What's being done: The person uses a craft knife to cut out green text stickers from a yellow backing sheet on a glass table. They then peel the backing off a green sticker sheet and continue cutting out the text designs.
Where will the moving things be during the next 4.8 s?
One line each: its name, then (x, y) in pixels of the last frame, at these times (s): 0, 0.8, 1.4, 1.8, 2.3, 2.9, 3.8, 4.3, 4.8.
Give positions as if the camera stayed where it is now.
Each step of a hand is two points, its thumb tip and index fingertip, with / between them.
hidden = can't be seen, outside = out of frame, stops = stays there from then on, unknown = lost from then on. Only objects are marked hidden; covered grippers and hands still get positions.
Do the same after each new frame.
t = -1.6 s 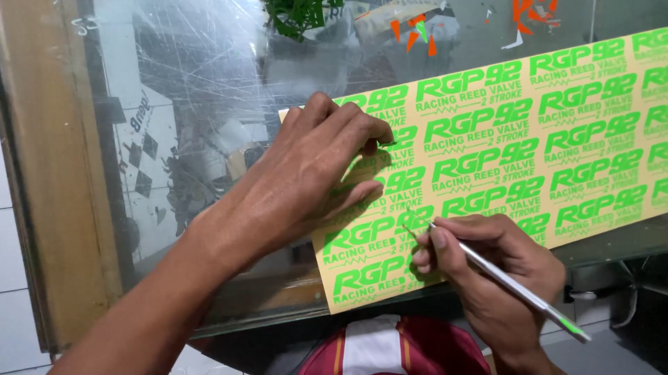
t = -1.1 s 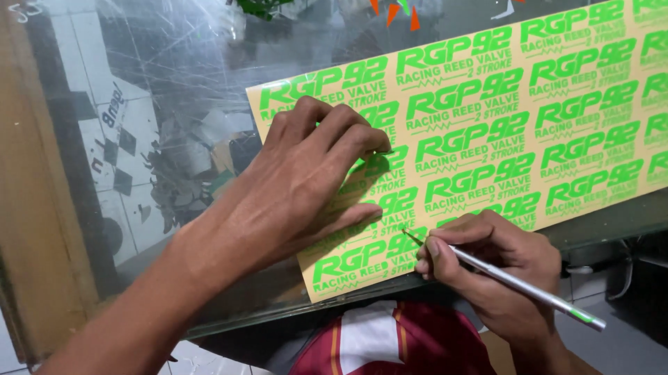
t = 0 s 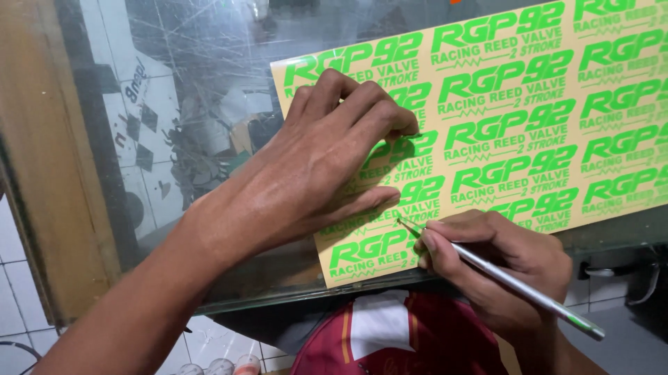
silver craft knife: (503, 278) (551, 277) (551, 269) (561, 276) (553, 274) (555, 272) (557, 276) (564, 277) (562, 282)
small green vinyl scrap: (413, 135) hidden hidden hidden hidden hidden hidden (413, 241) (421, 254)
left hand: (397, 199)/(409, 132) (421, 228)/(397, 174) (417, 237)/(398, 178) (414, 240)/(397, 177) (429, 244)/(398, 171) (421, 248)/(354, 209) (425, 248)/(355, 210) (419, 266)/(409, 241) (417, 262)/(413, 255)
right hand: (427, 240)/(428, 235) (462, 266)/(462, 257) (455, 255)/(459, 250) (465, 259)/(467, 248) (459, 261)/(465, 252) (460, 259)/(462, 249) (460, 258)/(465, 246) (469, 265)/(477, 250) (463, 266)/(473, 255)

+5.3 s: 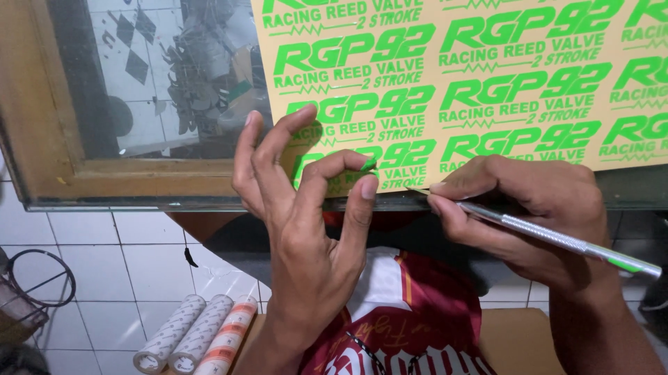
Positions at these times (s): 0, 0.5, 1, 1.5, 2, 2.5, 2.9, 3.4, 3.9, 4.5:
silver craft knife: (539, 231) (542, 230) (537, 227) (541, 232) (553, 235) (545, 240) (512, 198) (524, 207) (533, 220) (532, 199)
small green vinyl scrap: (368, 164) (369, 164) (371, 162) (373, 155) (358, 146) (308, 135) hidden hidden hidden (349, 147)
left hand: (364, 177)/(365, 168) (369, 180)/(365, 166) (376, 179)/(367, 163) (391, 179)/(365, 156) (400, 178)/(353, 147) (320, 170)/(307, 139) (327, 162)/(310, 122) (327, 161)/(310, 124) (359, 183)/(355, 178) (372, 166)/(340, 150)
right hand: (434, 205)/(439, 196) (438, 201)/(444, 189) (434, 197)/(439, 185) (438, 201)/(447, 190) (447, 206)/(460, 198) (441, 213)/(438, 191) (414, 184)/(424, 186) (424, 189)/(432, 190) (430, 203)/(429, 192) (432, 189)/(437, 182)

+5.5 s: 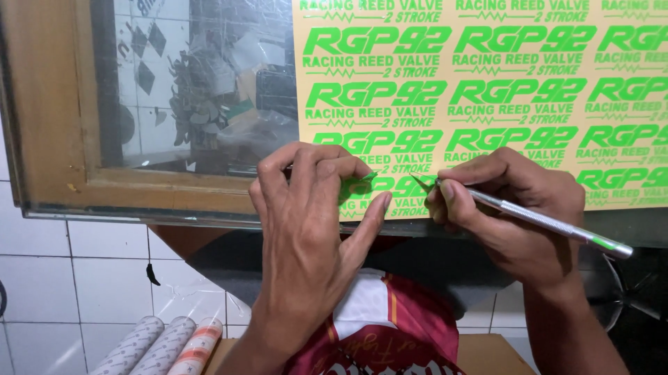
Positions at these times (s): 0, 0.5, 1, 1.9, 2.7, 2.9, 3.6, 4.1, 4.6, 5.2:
silver craft knife: (524, 214) (522, 213) (520, 211) (514, 193) (509, 198) (514, 203) (508, 158) (529, 157) (518, 90) (519, 90)
yellow sheet of green text stickers: (485, 94) (485, 94) (485, 94) (509, 117) (506, 125) (506, 125) (537, 126) stops
small green vinyl scrap: (369, 176) (382, 150) (382, 150) (386, 170) (394, 123) (393, 123) (387, 61) (383, 59) (381, 58) (383, 40)
left hand: (386, 192)/(363, 176) (397, 168)/(374, 143) (398, 168)/(375, 146) (389, 189)/(380, 168) (391, 148)/(387, 125) (390, 147)/(386, 126) (394, 96)/(381, 64) (403, 94)/(378, 63) (399, 89)/(373, 66) (381, 86)/(376, 38)
right hand: (443, 183)/(447, 179) (445, 180)/(446, 178) (446, 179)/(444, 171) (443, 151)/(441, 156) (442, 158)/(440, 161) (452, 159)/(450, 161) (438, 122)/(438, 127) (452, 117)/(453, 122) (435, 57)/(438, 68) (440, 56)/(443, 70)

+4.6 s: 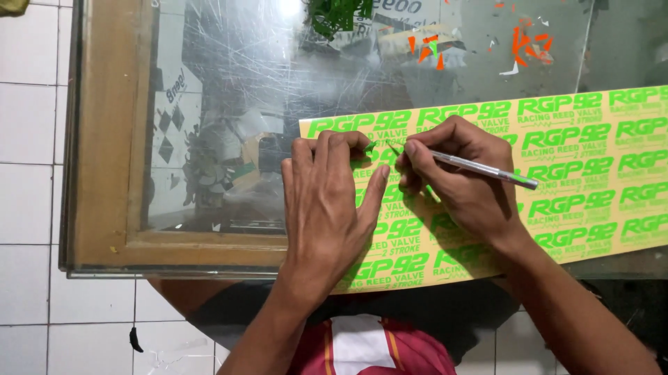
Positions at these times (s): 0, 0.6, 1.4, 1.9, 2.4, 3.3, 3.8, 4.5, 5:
silver craft knife: (468, 165) (469, 164) (469, 167) (420, 149) (422, 151) (430, 154) (428, 155) (430, 156) (441, 153)
yellow sheet of green text stickers: (491, 187) (491, 187) (487, 192) (476, 189) stops
small green vinyl scrap: (369, 147) (370, 135) (297, 124) (289, 122) (290, 123) (295, 96) (294, 94) (294, 95) (303, 91)
left hand: (384, 167)/(365, 152) (371, 165)/(365, 135) (308, 159)/(292, 125) (300, 157)/(284, 124) (300, 158)/(284, 126) (345, 140)/(293, 104) (344, 140)/(294, 104) (347, 141)/(293, 102) (332, 125)/(301, 95)
right hand: (407, 145)/(411, 151) (410, 143)/(415, 152) (407, 147)/(411, 146) (363, 140)/(367, 146) (363, 141)/(369, 147) (370, 138)/(379, 146) (370, 138)/(377, 148) (372, 138)/(378, 148) (378, 137)/(387, 145)

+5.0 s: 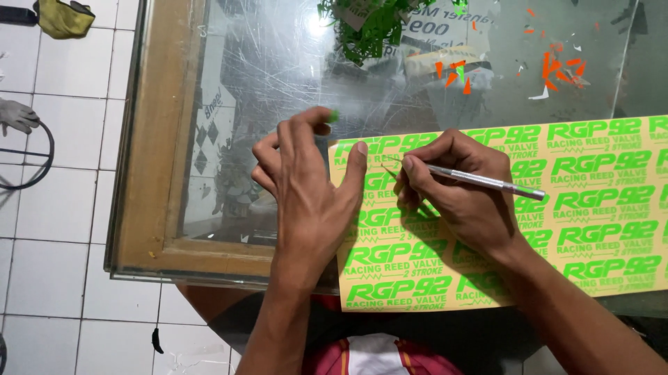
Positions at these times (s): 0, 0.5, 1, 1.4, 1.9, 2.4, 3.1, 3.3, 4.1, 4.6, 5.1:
silver craft knife: (468, 178) (478, 181) (452, 190) (449, 181) (449, 182) (453, 186) (409, 181) (411, 184) (428, 208) (410, 221) (417, 222)
small green vinyl scrap: (334, 116) (323, 123) (312, 131) (313, 127) (315, 127) (313, 127) stops
left hand: (360, 148)/(332, 119) (372, 161)/(366, 164) (316, 152)/(314, 128) (323, 167)/(308, 123) (323, 165)/(309, 124) (322, 166)/(309, 125) (315, 163)/(305, 126) (315, 163)/(304, 127) stops
right hand: (405, 160)/(413, 169) (407, 167)/(417, 169) (394, 171)/(396, 168) (393, 166)/(396, 166) (395, 166)/(397, 164) (398, 169)/(402, 170) (359, 171)/(360, 173) (360, 171)/(364, 171) (370, 204)/(371, 200) (361, 210)/(358, 206) (367, 209)/(368, 208)

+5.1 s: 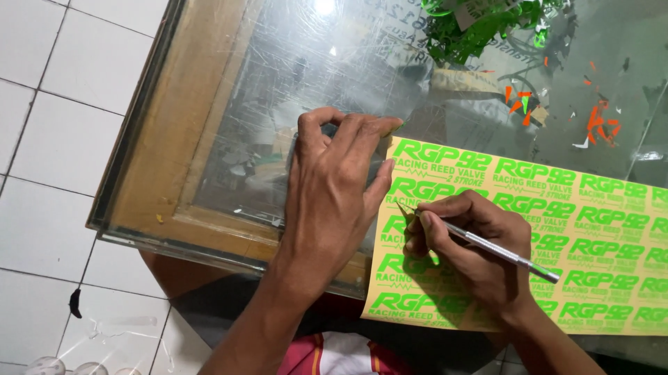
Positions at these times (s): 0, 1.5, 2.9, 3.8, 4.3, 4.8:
silver craft knife: (478, 242) (505, 292) (463, 290) (458, 328) (468, 333) (511, 334)
small green vinyl scrap: (401, 122) (411, 122) (409, 125) (409, 131) stops
left hand: (387, 161)/(397, 120) (412, 192)/(409, 121) (411, 191)/(405, 126) (405, 190)/(404, 131) (407, 190)/(407, 137) (410, 192)/(411, 136)
right hand: (423, 217)/(422, 215) (447, 259)/(451, 263) (409, 260)/(410, 255) (402, 297)/(403, 291) (404, 297)/(411, 298) (449, 300)/(455, 303)

